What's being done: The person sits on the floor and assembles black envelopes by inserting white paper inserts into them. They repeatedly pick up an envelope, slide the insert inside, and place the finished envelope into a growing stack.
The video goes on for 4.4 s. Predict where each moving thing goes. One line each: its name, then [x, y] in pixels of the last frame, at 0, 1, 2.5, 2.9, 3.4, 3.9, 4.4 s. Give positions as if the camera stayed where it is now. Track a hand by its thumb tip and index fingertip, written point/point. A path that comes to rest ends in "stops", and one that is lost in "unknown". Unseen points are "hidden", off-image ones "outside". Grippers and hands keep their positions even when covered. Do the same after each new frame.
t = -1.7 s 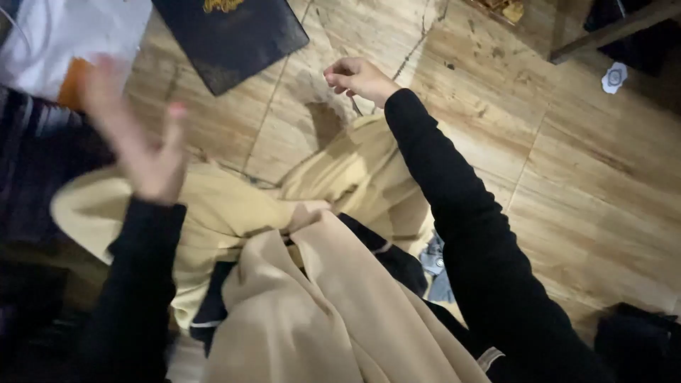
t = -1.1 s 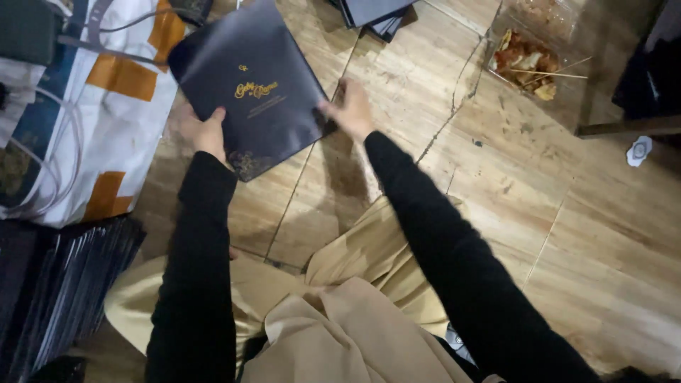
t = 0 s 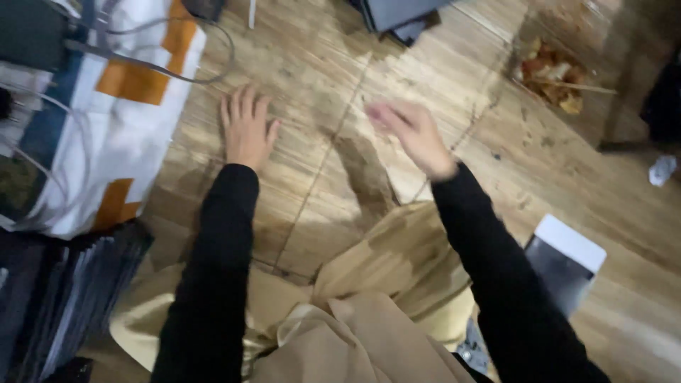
stack of black envelopes with white flaps: hidden [301, 4] [248, 171] stops
stack of black cards with white seals: [402, 15] [402, 15] outside [448, 37] [501, 165] [501, 157] [465, 151]
left hand: [277, 122]/[266, 100] [270, 112]/[256, 91] outside [433, 37]/[398, 30] [452, 126]/[458, 144] [477, 163]/[442, 150] [435, 177]/[411, 136]
right hand: [383, 113]/[372, 108] outside outside [462, 53]/[490, 36] [481, 195]/[496, 174] [534, 175]/[528, 155] [489, 162]/[516, 145]

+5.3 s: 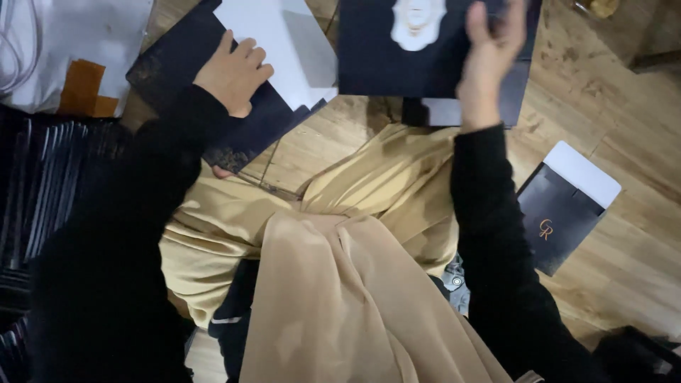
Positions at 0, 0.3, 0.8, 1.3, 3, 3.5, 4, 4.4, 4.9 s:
black card with white seal: [417, 30] [321, 30] [322, 70] [329, 98] hidden hidden hidden [273, 227] [268, 192]
black monogrammed envelope: [239, 80] [210, 90] [214, 112] [216, 122] [285, 172] [269, 183] [294, 170] [284, 195] [292, 186]
left hand: [249, 102]/[267, 66] [257, 91]/[260, 89] [242, 67]/[230, 67] [224, 69]/[224, 82] [217, 164]/[188, 183] [229, 177]/[183, 174] [232, 168]/[202, 141] [227, 194]/[217, 169] [226, 204]/[225, 177]
right hand: [476, 8]/outside [371, 1]/outside [373, 52]/[373, 25] [380, 94]/[383, 79] unknown

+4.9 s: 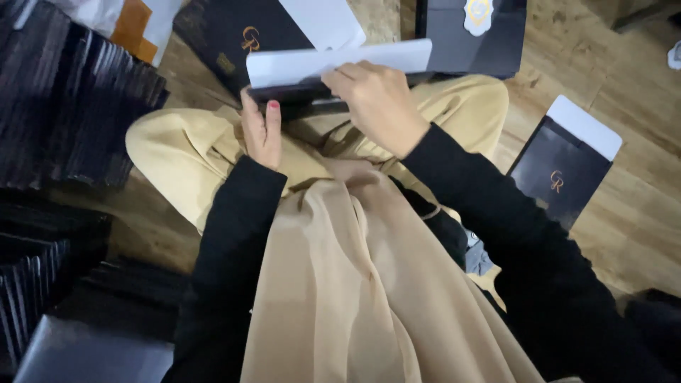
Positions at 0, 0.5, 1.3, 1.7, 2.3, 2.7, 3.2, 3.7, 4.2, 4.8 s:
black monogrammed envelope: [330, 87] [333, 83] [641, 77] [583, 144] stops
black card with white seal: hidden hidden hidden hidden [469, 21] [450, 3] [407, 13] outside [416, 46] [402, 56]
black monogrammed envelope: hidden hidden hidden hidden hidden hidden [263, 46] [284, 41] [273, 73] [290, 76]
left hand: [270, 103]/[267, 86] [279, 97]/[263, 76] [352, 7]/outside [375, 78]/[374, 61] [449, 76]/[418, 60] [337, 57]/[348, 40] [282, 72]/[285, 30] [314, 56]/[312, 62] [347, 60]/[360, 42] [329, 29]/[339, 42]
right hand: [358, 90]/[333, 84] [341, 76]/[339, 81] outside [565, 90]/[579, 84] [499, 16]/[526, 20] outside [442, 16]/[455, 4] outside [451, 53]/[465, 19] [443, 67]/[447, 41]

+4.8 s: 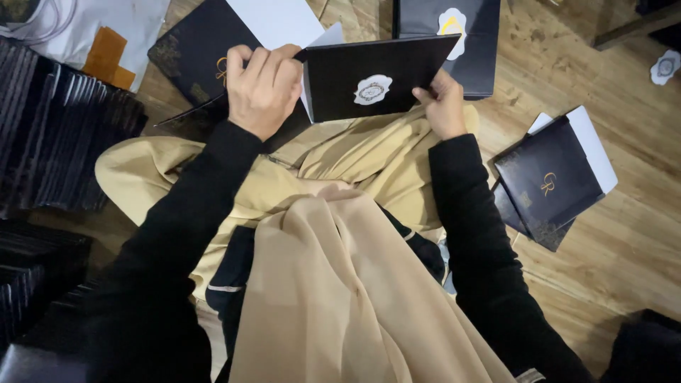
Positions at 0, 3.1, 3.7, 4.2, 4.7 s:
black card with white seal: [372, 80] hidden hidden [342, 80] [327, 98]
black monogrammed envelope: [239, 112] [281, 119] [284, 121] [191, 95] [177, 103]
left hand: [277, 65]/[288, 78] [305, 104]/[306, 100] [294, 88]/[303, 96] [257, 74]/[241, 58] [255, 98]/[240, 79]

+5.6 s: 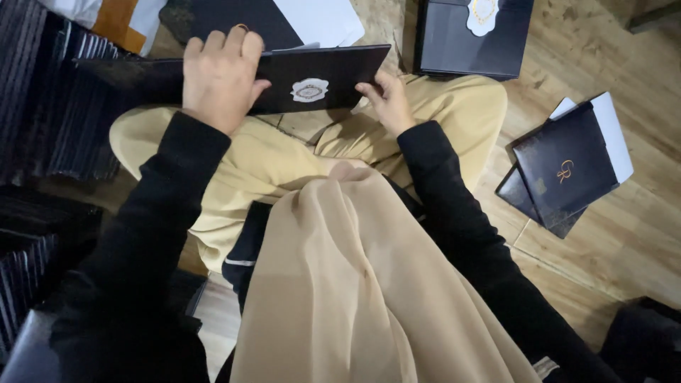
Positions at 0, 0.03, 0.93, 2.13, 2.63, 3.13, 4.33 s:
black card with white seal: [311, 81] [310, 81] [222, 43] [211, 57] [245, 64] [327, 8] outside
black monogrammed envelope: [170, 83] [169, 84] [268, 88] [244, 88] [247, 77] [147, 70] hidden
left hand: [264, 83]/[247, 53] [264, 84]/[248, 53] [174, 87]/[169, 62] [212, 32]/[212, 38] [239, 45]/[242, 49] [190, 24]/[187, 4] unknown
right hand: [359, 83]/[357, 75] [357, 84]/[356, 78] [200, 26]/[181, 0] [242, 25]/[227, 21] [268, 28]/[257, 31] outside outside

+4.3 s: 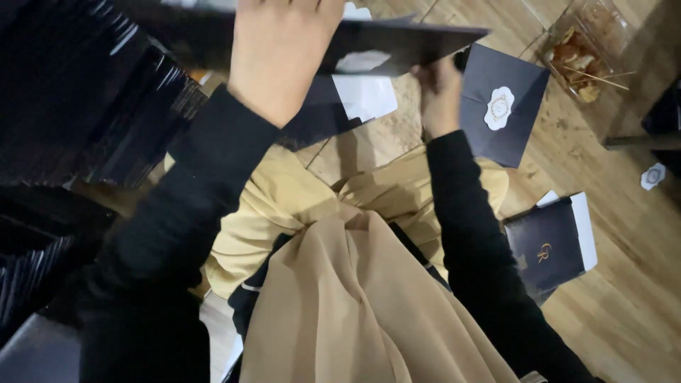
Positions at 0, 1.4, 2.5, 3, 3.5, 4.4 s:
black card with white seal: [372, 51] [362, 113] [360, 146] [354, 138] hidden hidden
black monogrammed envelope: hidden [326, 137] [348, 149] [362, 132] [342, 131] [588, 213]
right hand: [412, 69]/[416, 53] [390, 66]/[379, 74] [399, 128]/[391, 135] [383, 139]/[386, 148] [360, 128]/[357, 138] [628, 261]/[639, 268]

